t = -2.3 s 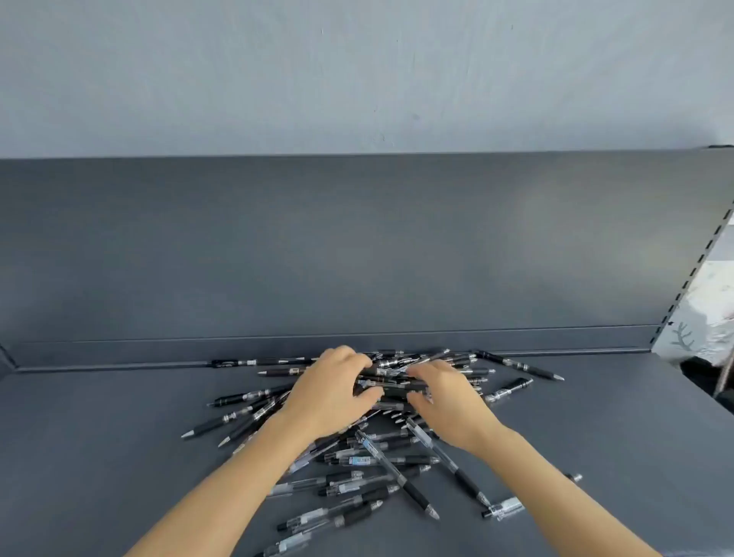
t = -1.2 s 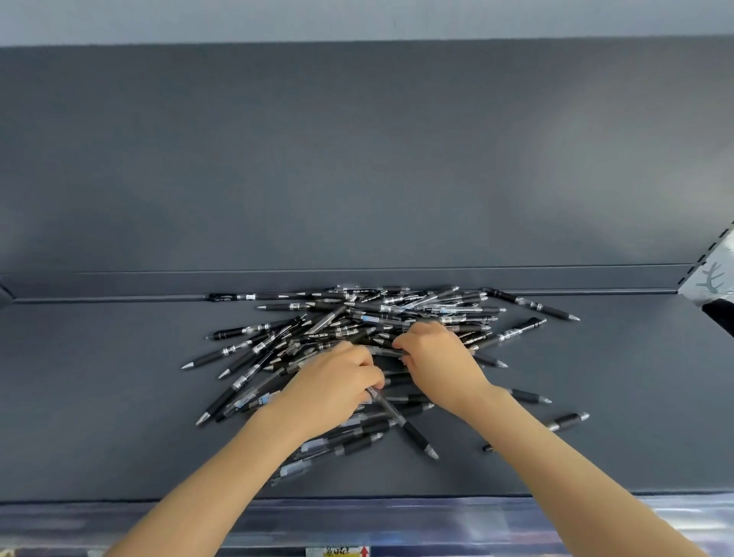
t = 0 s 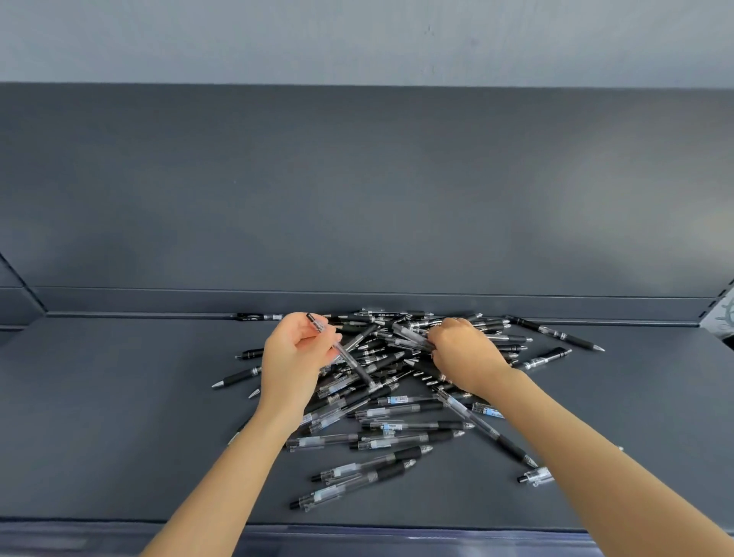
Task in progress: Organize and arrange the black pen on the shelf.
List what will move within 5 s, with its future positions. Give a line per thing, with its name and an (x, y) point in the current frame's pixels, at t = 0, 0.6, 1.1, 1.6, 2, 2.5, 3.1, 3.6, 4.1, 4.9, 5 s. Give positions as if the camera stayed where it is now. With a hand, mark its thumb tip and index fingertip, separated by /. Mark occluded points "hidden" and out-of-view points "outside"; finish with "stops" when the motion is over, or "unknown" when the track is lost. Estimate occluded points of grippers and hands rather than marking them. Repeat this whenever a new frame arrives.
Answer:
clear pen with black grip: (341, 350) (320, 379) (301, 366) (304, 365) (320, 370) (349, 363) (197, 383) (119, 343) (127, 351) (147, 360) (147, 360)
bunch of clear pens: (420, 340) (425, 365) (422, 380) (424, 392) (437, 341) (443, 339) (288, 353) (196, 341) (174, 359) stops
left hand: (329, 330)/(330, 327) (301, 375)/(297, 378) (289, 352)/(291, 355) (294, 342)/(300, 347) (313, 349)/(320, 337) (348, 335)/(355, 328) (205, 365)/(217, 354) (108, 354)/(127, 344) (131, 363)/(138, 332) (233, 343)/(242, 319) (255, 337)/(263, 317)
right hand: (442, 345)/(438, 346) (441, 376)/(436, 379) (423, 393)/(440, 393) (426, 407)/(429, 399) (425, 353)/(434, 367) (428, 335)/(419, 335) (280, 369)/(262, 355) (186, 365)/(178, 360) (179, 371)/(169, 370) (323, 348)/(308, 335) (351, 354)/(331, 337)

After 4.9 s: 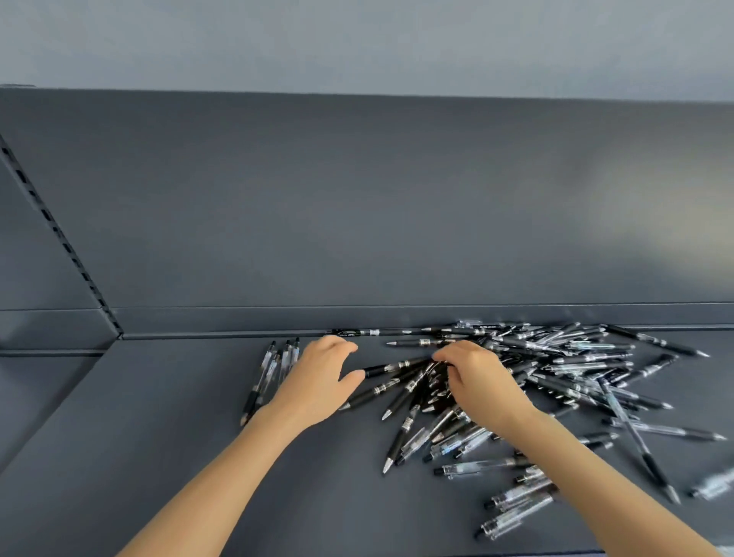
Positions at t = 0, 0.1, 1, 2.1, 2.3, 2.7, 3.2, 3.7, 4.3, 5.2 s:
pair of black pens: (378, 332) (378, 332) (380, 350) (330, 354) (313, 357) (385, 364) (391, 349) (579, 332) (720, 367) outside
black retractable pen: hidden hidden hidden (417, 349) (408, 337) (440, 329) (459, 333) (624, 339) outside outside
left hand: (361, 363)/(358, 337) (375, 356)/(373, 333) (372, 350)/(375, 345) (307, 322)/(314, 330) (307, 312)/(323, 309) (384, 363)/(375, 372) (395, 348)/(398, 349) (588, 334)/(588, 328) (729, 367)/(720, 355) (678, 352)/(681, 339)
right hand: (458, 365)/(432, 352) (484, 370)/(454, 352) (521, 369)/(478, 356) (408, 375)/(403, 365) (410, 342)/(406, 339) (432, 327)/(429, 331) (451, 329)/(444, 332) (608, 337)/(603, 343) outside outside

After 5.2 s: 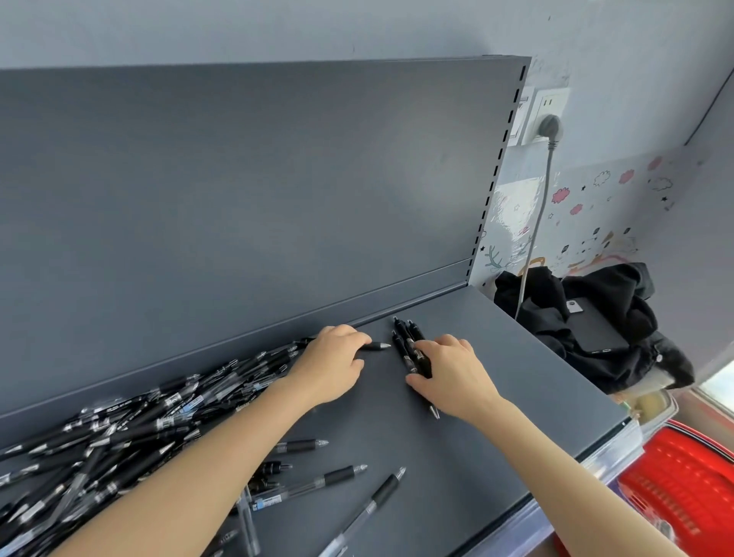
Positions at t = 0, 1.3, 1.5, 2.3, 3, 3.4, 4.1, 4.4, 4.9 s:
pair of black pens: (408, 357) (422, 336) stops
black retractable pen: (427, 356) (429, 341) stops
black retractable pen: hidden hidden hidden hidden hidden (88, 494) (40, 460) (101, 455) (198, 472)
left hand: (358, 354)/(368, 334) (151, 452)/(153, 400) (10, 527)/(23, 469) outside outside outside outside outside outside
right hand: (413, 370)/(418, 350) (230, 420)/(247, 374) (141, 466)/(156, 419) outside (110, 503)/(73, 502) (130, 489)/(88, 499) (61, 458)/(68, 433) (105, 448)/(116, 423) (205, 475)/(206, 466)

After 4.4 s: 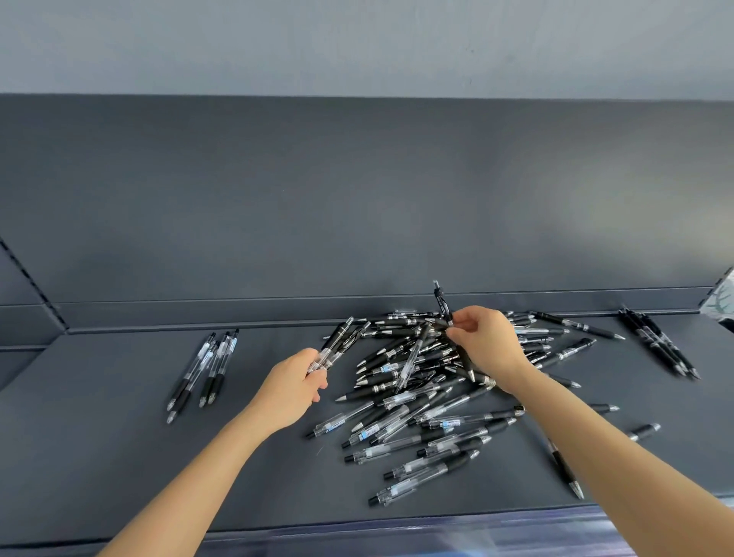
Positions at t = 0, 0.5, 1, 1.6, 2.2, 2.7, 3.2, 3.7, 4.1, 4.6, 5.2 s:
pair of black pens: (653, 341) (653, 341) (653, 341) (653, 341) (653, 341) (653, 341) (654, 326) (670, 341) stops
bunch of black pens: (328, 356) (360, 358) (435, 360) (593, 335) (646, 324) (637, 345) (635, 330) (640, 337) stops
black retractable pen: (454, 330) (505, 363) (561, 370) (673, 365) (694, 350) (687, 350) (683, 336) (693, 348) stops
clear pen with black grip: hidden (551, 441) (551, 441) (551, 441) (551, 441) (551, 441) (551, 441) (551, 441) (553, 440) (567, 442) (574, 446)
pair of clear pens: hidden hidden hidden hidden hidden hidden hidden (534, 415) (534, 415) (579, 409) (614, 437)
left hand: (317, 369)/(320, 378) (350, 367)/(343, 379) (440, 364)/(421, 374) (587, 347)/(595, 348) (648, 335)/(647, 330) (625, 331)/(633, 331) (597, 339)/(611, 340) (586, 354)/(589, 346) (531, 380)/(537, 387) (531, 400)/(540, 403) (577, 422)/(566, 407)
right hand: (450, 328)/(450, 317) (506, 368)/(506, 363) (552, 363)/(555, 355) (672, 358)/(670, 354) (703, 343)/(699, 348) (683, 337)/(677, 333) (649, 352)/(641, 322) (640, 351)/(623, 337) (581, 394)/(561, 382) (616, 406)/(596, 401) (641, 428)/(614, 424)

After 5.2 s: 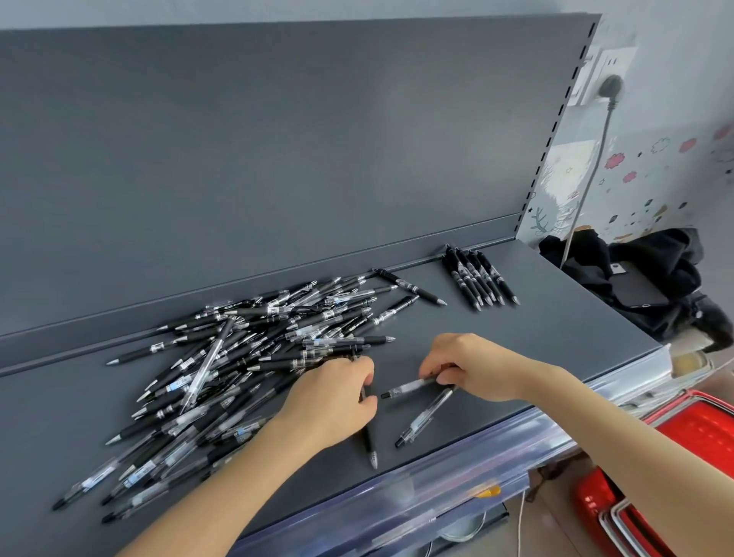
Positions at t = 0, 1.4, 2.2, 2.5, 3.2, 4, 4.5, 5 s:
clear pen with black grip: (365, 418) outside outside outside outside stops
pair of clear pens: (430, 384) (116, 391) outside outside outside stops
left hand: (377, 387)/(371, 373) (11, 428)/(17, 409) outside outside (35, 451)/(46, 397) (152, 462)/(161, 442) (153, 457)/(158, 448) (167, 506)/(174, 486)
right hand: (441, 373)/(420, 376) (108, 401)/(107, 410) outside outside (145, 385)/(132, 373) (264, 431)/(256, 407) (275, 413)/(267, 410) (278, 422)/(256, 420)

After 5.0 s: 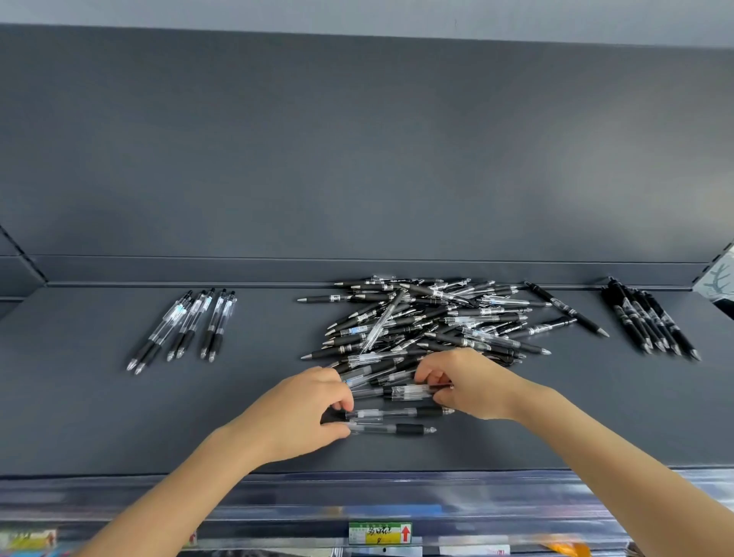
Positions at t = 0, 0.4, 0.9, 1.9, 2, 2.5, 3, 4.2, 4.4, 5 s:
pair of clear pens: (378, 428) (368, 425) (382, 412) (278, 356) (254, 359) (196, 339) (185, 325) (170, 321) (173, 317) (173, 311)
bunch of clear pens: (427, 392) (398, 375) (417, 361) (367, 324) (347, 326) (257, 328) (254, 336) (209, 328) (207, 323) (208, 297)
left hand: (354, 422)/(357, 409) (348, 405)/(349, 406) (365, 408)/(387, 381) (224, 357)/(261, 347) (224, 354)/(253, 336) (192, 324)/(228, 310) (195, 341)/(208, 321) (182, 362)/(191, 309) (178, 357)/(193, 304) (256, 351)/(266, 304)
right hand: (439, 390)/(418, 381) (405, 379)/(392, 374) (427, 369)/(432, 370) (366, 335)/(362, 333) (341, 331)/(342, 328) (264, 339)/(266, 332) (273, 350)/(290, 339) (224, 370)/(237, 338) (220, 359)/(234, 335) (331, 321)/(332, 315)

